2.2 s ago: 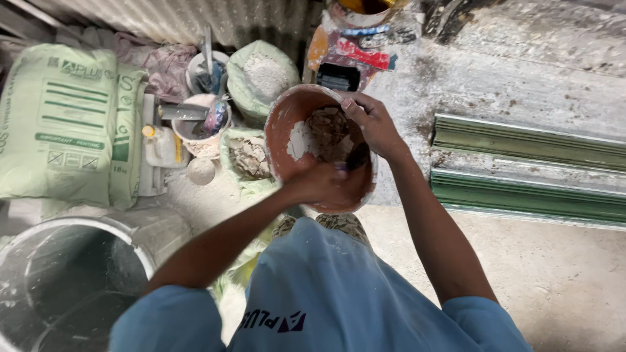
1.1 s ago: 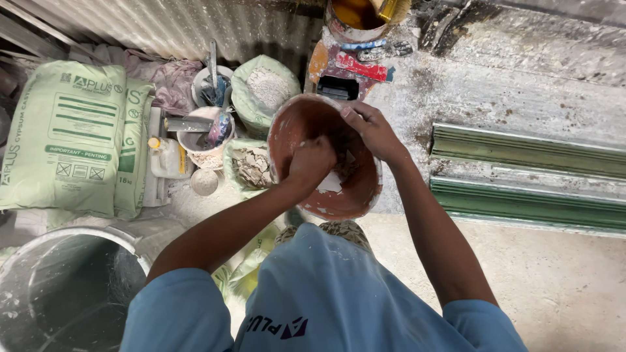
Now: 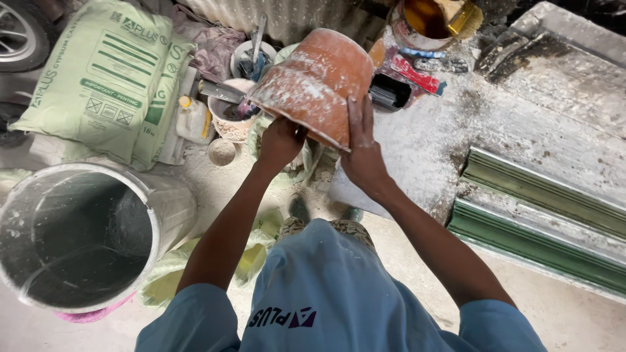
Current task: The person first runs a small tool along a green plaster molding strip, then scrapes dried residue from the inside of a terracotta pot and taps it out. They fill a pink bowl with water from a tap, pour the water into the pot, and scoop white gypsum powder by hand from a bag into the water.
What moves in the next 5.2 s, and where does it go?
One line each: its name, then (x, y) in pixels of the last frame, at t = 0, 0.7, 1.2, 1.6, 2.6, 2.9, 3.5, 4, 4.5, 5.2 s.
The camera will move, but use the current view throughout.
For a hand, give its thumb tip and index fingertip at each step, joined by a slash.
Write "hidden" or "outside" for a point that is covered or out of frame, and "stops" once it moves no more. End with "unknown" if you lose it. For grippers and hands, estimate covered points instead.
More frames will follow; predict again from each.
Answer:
terracotta-colored pot: (315, 88) (283, 82) (283, 89) (282, 97) (458, 107) (450, 158) (440, 140) (433, 142) (429, 145) (441, 142)
purple-handled scraper: hidden hidden hidden hidden (369, 43) (411, 57) (404, 67) (399, 74) stops
wide paintbrush with wooden handle: (459, 16) (459, 16) (459, 16) (459, 16) (459, 16) (459, 16) (462, 10) outside outside (424, 30)
left hand: (311, 119)/(306, 112) (301, 110)/(282, 81) (303, 123)/(292, 103) (303, 124)/(297, 108) (385, 57)/(379, 36) (433, 52)/(442, 40) outside outside outside (460, 6)/outside
right hand: (344, 143)/(351, 91) (305, 117)/(290, 73) (301, 129)/(292, 99) (311, 126)/(294, 105) (502, 127)/(497, 123) (499, 161)/(492, 150) (483, 134)/(478, 127) (476, 136)/(468, 131) (468, 140)/(459, 139) (476, 159)/(463, 159)

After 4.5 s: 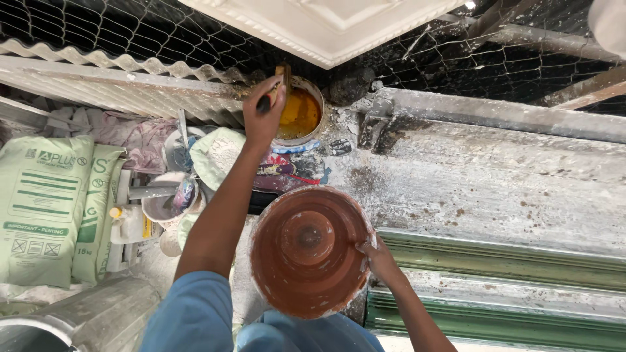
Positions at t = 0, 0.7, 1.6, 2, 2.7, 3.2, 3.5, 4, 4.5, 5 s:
terracotta-colored pot: (312, 251) (302, 269) (267, 305) (261, 309) (266, 310) (255, 297) (260, 315) (259, 306) (251, 311) (270, 320)
wide paintbrush with wooden handle: (277, 86) (232, 172) hidden hidden hidden hidden hidden hidden hidden hidden
left hand: (290, 76)/(287, 61) (207, 188)/(225, 161) (293, 298)/(289, 284) (266, 338)/(269, 314) (283, 320)/(282, 297) (263, 321)/(258, 298) (281, 313)/(275, 299) (280, 297)/(275, 290) (255, 338)/(252, 320) (298, 309)/(301, 295)
right hand: (350, 240)/(349, 233) (339, 285)/(333, 280) (295, 346)/(322, 310) (276, 350)/(315, 314) outside/(310, 317) (267, 349)/(313, 312) outside/(311, 306) outside/(311, 317) outside/(292, 318) outside/(322, 328)

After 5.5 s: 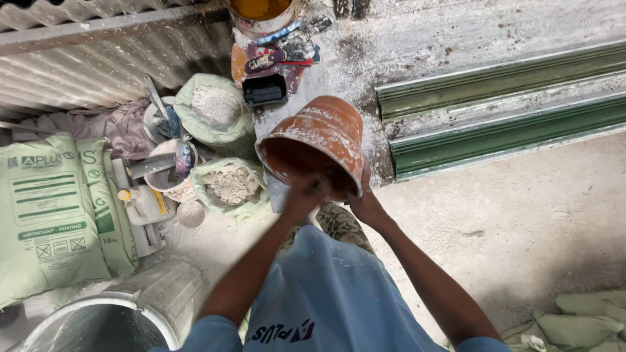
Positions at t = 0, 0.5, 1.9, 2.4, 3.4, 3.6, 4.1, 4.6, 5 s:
terracotta-colored pot: (312, 148) (318, 148) (307, 149) (305, 148) (300, 151) (301, 146) (316, 138) (329, 130) (326, 120)
wide paintbrush with wooden handle: hidden hidden hidden hidden (312, 144) (316, 156) (334, 154) (326, 139) (320, 128)
left hand: (326, 176)/(323, 161) (324, 176)/(321, 162) (312, 164)/(303, 160) (300, 159)/(293, 149) (337, 143)/(336, 129) (330, 132)/(325, 125) (338, 134)/(348, 123) (353, 124)/(340, 118) (315, 134)/(309, 136)
right hand: (340, 183)/(357, 149) (353, 174)/(360, 124) (348, 186)/(353, 136) (347, 187)/(357, 136) (325, 132)/(318, 108) (322, 118)/(312, 100) (319, 99)/(303, 92) (328, 97)/(306, 90) (337, 62)/(316, 63)

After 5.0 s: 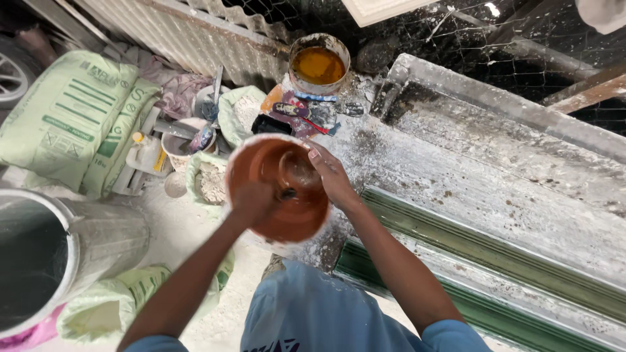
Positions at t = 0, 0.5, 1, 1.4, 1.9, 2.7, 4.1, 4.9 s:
terracotta-colored pot: (279, 188) (292, 181) (326, 212) (391, 282) outside outside outside outside
wide paintbrush with wooden handle: (284, 191) (257, 133) (327, 59) (337, 66) hidden hidden hidden hidden
left hand: (275, 193)/(271, 191) (258, 143)/(255, 129) (340, 59)/(344, 58) (335, 52)/(332, 49) (467, 348)/(472, 345) outside outside outside
right hand: (312, 151)/(302, 141) (339, 153)/(332, 145) (355, 236)/(364, 228) (397, 328)/(406, 315) outside outside outside outside

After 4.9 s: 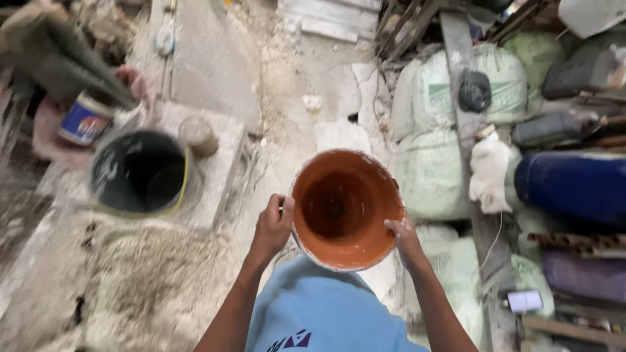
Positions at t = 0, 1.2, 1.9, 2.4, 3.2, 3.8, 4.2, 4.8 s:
terracotta-colored pot: (346, 209) outside outside outside (267, 17) (267, 69) stops
pink plastic bowl with handle: hidden outside outside outside outside outside (190, 3) (248, 41)
left hand: (290, 199)/(288, 204) outside outside outside (283, 14)/(286, 27) (257, 49)/(259, 61) unknown
right hand: (389, 222)/(389, 209) outside outside outside outside/(246, 0) (251, 13)/(248, 10) outside outside

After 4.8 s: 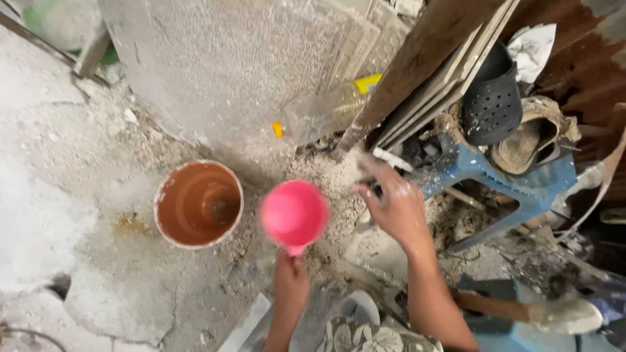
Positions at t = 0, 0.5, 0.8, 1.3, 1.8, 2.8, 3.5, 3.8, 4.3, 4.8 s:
pink plastic bowl with handle: (294, 213) (345, 176) (350, 179) (343, 179) (343, 183) stops
black tap handle: (373, 188) (370, 173) (369, 169) (370, 173) (371, 177) (373, 178) (376, 180) stops
left hand: (292, 253)/(285, 241) (330, 208)/(319, 213) (335, 215)/(327, 220) (328, 212)/(319, 219) (328, 214)/(319, 220) stops
right hand: (354, 191)/(363, 167) (365, 180)/(363, 170) (368, 178)/(366, 169) (370, 179)/(367, 169) (370, 182)/(372, 172) (377, 178)/(375, 173) (389, 189)/(374, 174) stops

